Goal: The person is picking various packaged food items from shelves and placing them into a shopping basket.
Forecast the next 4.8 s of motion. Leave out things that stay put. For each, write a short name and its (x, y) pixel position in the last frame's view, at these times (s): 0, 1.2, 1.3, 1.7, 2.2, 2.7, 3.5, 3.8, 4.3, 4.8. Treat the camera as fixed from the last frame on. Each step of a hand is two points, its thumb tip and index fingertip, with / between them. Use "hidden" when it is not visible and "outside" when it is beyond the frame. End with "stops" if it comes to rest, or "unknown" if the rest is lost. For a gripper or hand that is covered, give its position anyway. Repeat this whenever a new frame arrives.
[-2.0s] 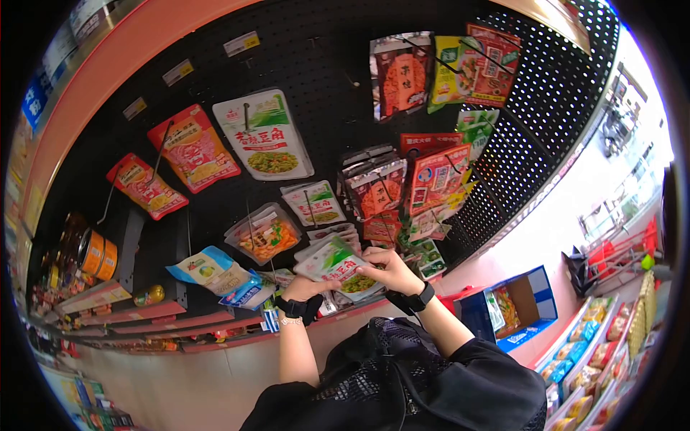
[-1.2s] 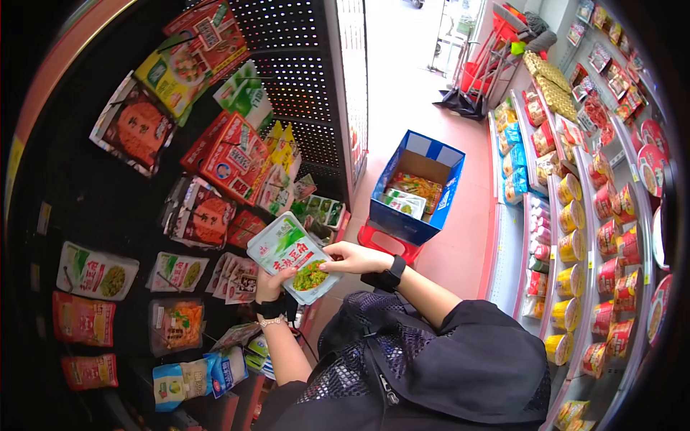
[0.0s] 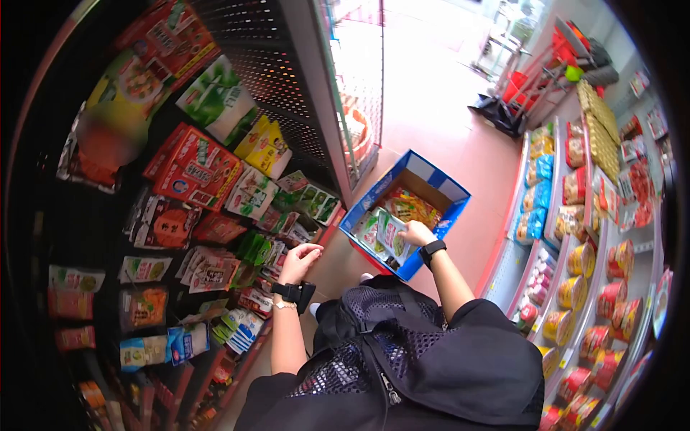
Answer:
left hand: (318, 248)/(322, 246) (233, 293)/(238, 289) (224, 297)/(229, 293) (205, 301)/(211, 298) (176, 317)/(178, 314) (161, 303)/(146, 294) (172, 287)/(170, 280) (177, 266)/(167, 253) (176, 258)/(157, 247) (174, 258)/(164, 251)
right hand: (399, 232)/(404, 229) (323, 228)/(320, 230) (318, 241)/(317, 241) (290, 256)/(290, 253) (264, 270)/(268, 267) (180, 277)/(167, 260) (182, 267)/(168, 252) (193, 224)/(185, 203) (180, 228)/(173, 197) (194, 227)/(191, 212)

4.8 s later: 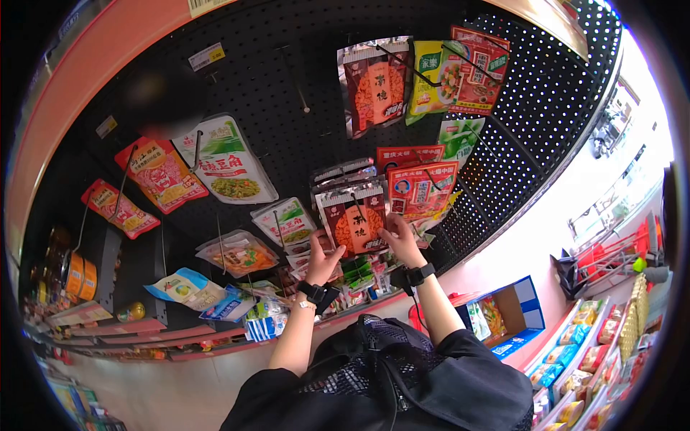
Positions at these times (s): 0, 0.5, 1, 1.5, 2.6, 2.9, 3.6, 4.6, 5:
dark red and silver seasoning packets: (355, 221) (362, 236) (368, 247) (372, 253) (354, 300) (360, 312) (499, 309) (474, 322) (469, 323)
left hand: (343, 243)/(328, 226) (349, 260)/(343, 245) (353, 271)/(350, 262) (354, 278)/(354, 264) (347, 330)/(351, 312) (363, 335)/(370, 311) (488, 332)/(492, 317) (463, 354)/(459, 341) (456, 350)/(452, 340)
right hand: (380, 230)/(383, 215) (387, 244)/(386, 229) (395, 255)/(395, 241) (400, 260)/(399, 249) (377, 319)/(381, 298) (408, 357)/(403, 325) (515, 337)/(522, 316) (482, 322)/(482, 324) (482, 323)/(479, 324)

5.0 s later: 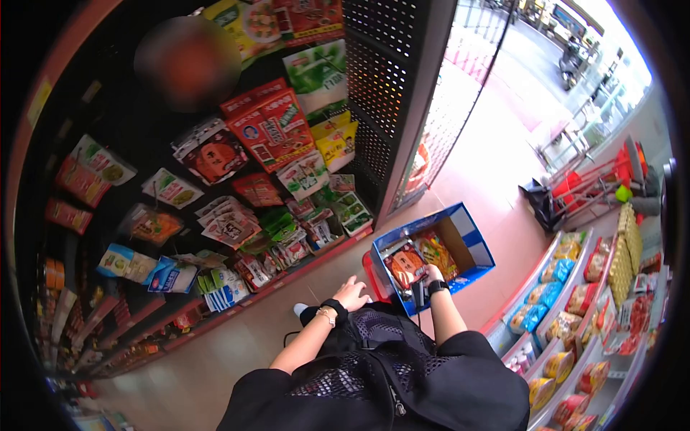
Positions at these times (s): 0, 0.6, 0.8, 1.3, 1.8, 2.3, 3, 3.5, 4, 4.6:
red hot pot base packets: (274, 129) (274, 129) (274, 129) (274, 129) (274, 129) (272, 131) (270, 150) (274, 160) (277, 164) (265, 185)
left hand: (368, 294)/(365, 283) (332, 282)/(330, 276) (313, 273)/(311, 268) (237, 229)/(235, 217) (219, 210)/(222, 205) (266, 161)/(250, 143) (261, 168)/(261, 160) (269, 179)/(270, 171) (270, 185)/(277, 178) (271, 218)/(277, 207)
right hand: (420, 263)/(416, 265) (408, 231)/(405, 227) (373, 231)/(370, 228) (315, 235)/(310, 232) (296, 223)/(291, 221) (293, 148)/(308, 116) (296, 160)/(299, 147) (310, 169)/(314, 162) (317, 163)/(320, 159) (293, 198)/(301, 179)

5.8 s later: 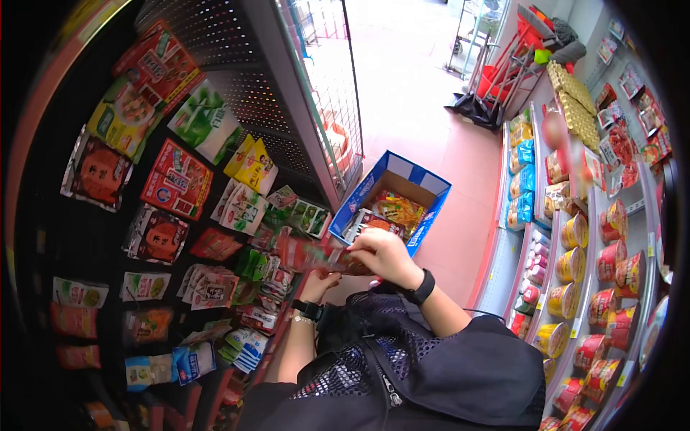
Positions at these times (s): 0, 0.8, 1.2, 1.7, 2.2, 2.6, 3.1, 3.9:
red hot pot base packets: (319, 256) (391, 200) (383, 222) (385, 222) (390, 213) stops
blue cardboard box: (391, 205) (391, 205) (391, 205) (391, 205) (383, 219) (383, 220) (382, 221) (389, 212)
left hand: (337, 270)/(337, 263) (370, 272)/(359, 248) (369, 271)/(360, 249) (366, 273)/(358, 250) (352, 276)/(351, 271) (316, 314)/(319, 313) (301, 348)/(305, 345) (273, 383)/(276, 380)
right hand: (357, 250)/(358, 246) (403, 198)/(406, 200) (391, 215)/(394, 216) (393, 220)/(385, 216) (352, 259)/(347, 255) (357, 275)/(351, 262) (358, 273)/(356, 260) (351, 320)/(352, 321)

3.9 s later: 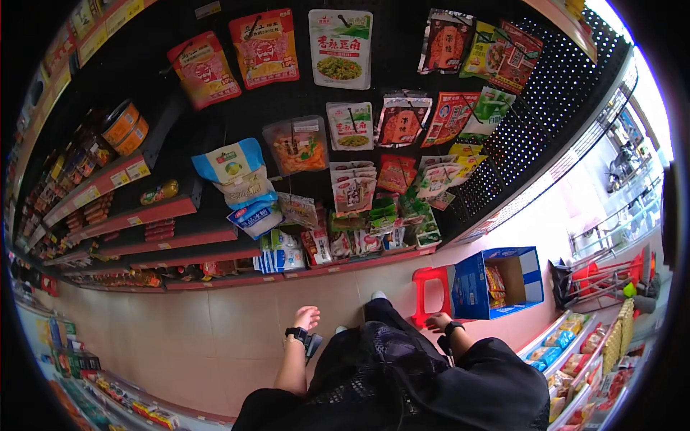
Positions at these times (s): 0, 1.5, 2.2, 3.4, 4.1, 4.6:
small white and brown spice packets: (354, 193) (352, 192) (356, 194) (364, 216) (359, 255) (352, 288)
left hand: (312, 305)/(315, 304) (347, 192)/(336, 173) (345, 185)/(344, 170) (355, 201)/(352, 203) (353, 245)/(350, 244) (346, 287)/(344, 288)
right hand: (426, 319)/(422, 321) (375, 178)/(378, 168) (377, 184)/(374, 183) (385, 192)/(384, 191) (371, 235)/(368, 235) (369, 282)/(366, 280)

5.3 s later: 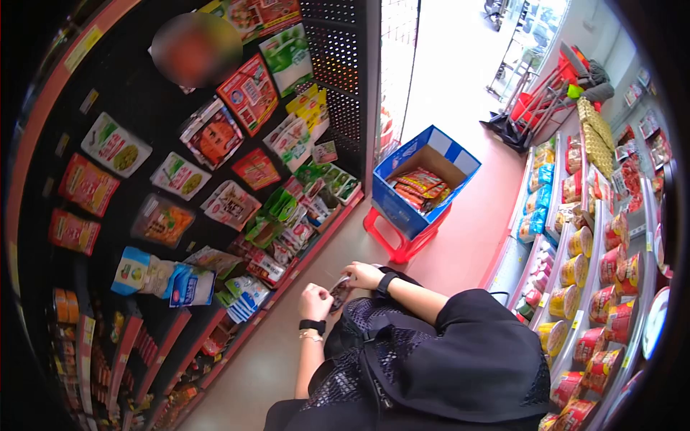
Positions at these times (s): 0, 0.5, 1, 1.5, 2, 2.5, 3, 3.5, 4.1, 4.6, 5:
small white and brown spice packets: (340, 291) (348, 248) (381, 249) (386, 225) (426, 156) (432, 164) (407, 186) (416, 179) stops
left hand: (323, 294)/(321, 294) (334, 250)/(334, 246) (372, 230)/(375, 225) (372, 208)/(375, 199) (378, 202)/(377, 197) (371, 202)/(371, 199) (351, 217)/(349, 216) (325, 247)/(323, 246) (282, 257)/(281, 256) (226, 248)/(227, 246) (221, 238)/(218, 230)
right hand: (346, 285)/(339, 271) (364, 251)/(357, 236) (384, 259)/(379, 233) (396, 211)/(391, 207) (443, 153)/(444, 151) (448, 148)/(447, 149) (403, 199)/(405, 200) (350, 172)/(353, 177) (317, 203)/(317, 208) (279, 217)/(282, 216) (273, 235)/(276, 233)

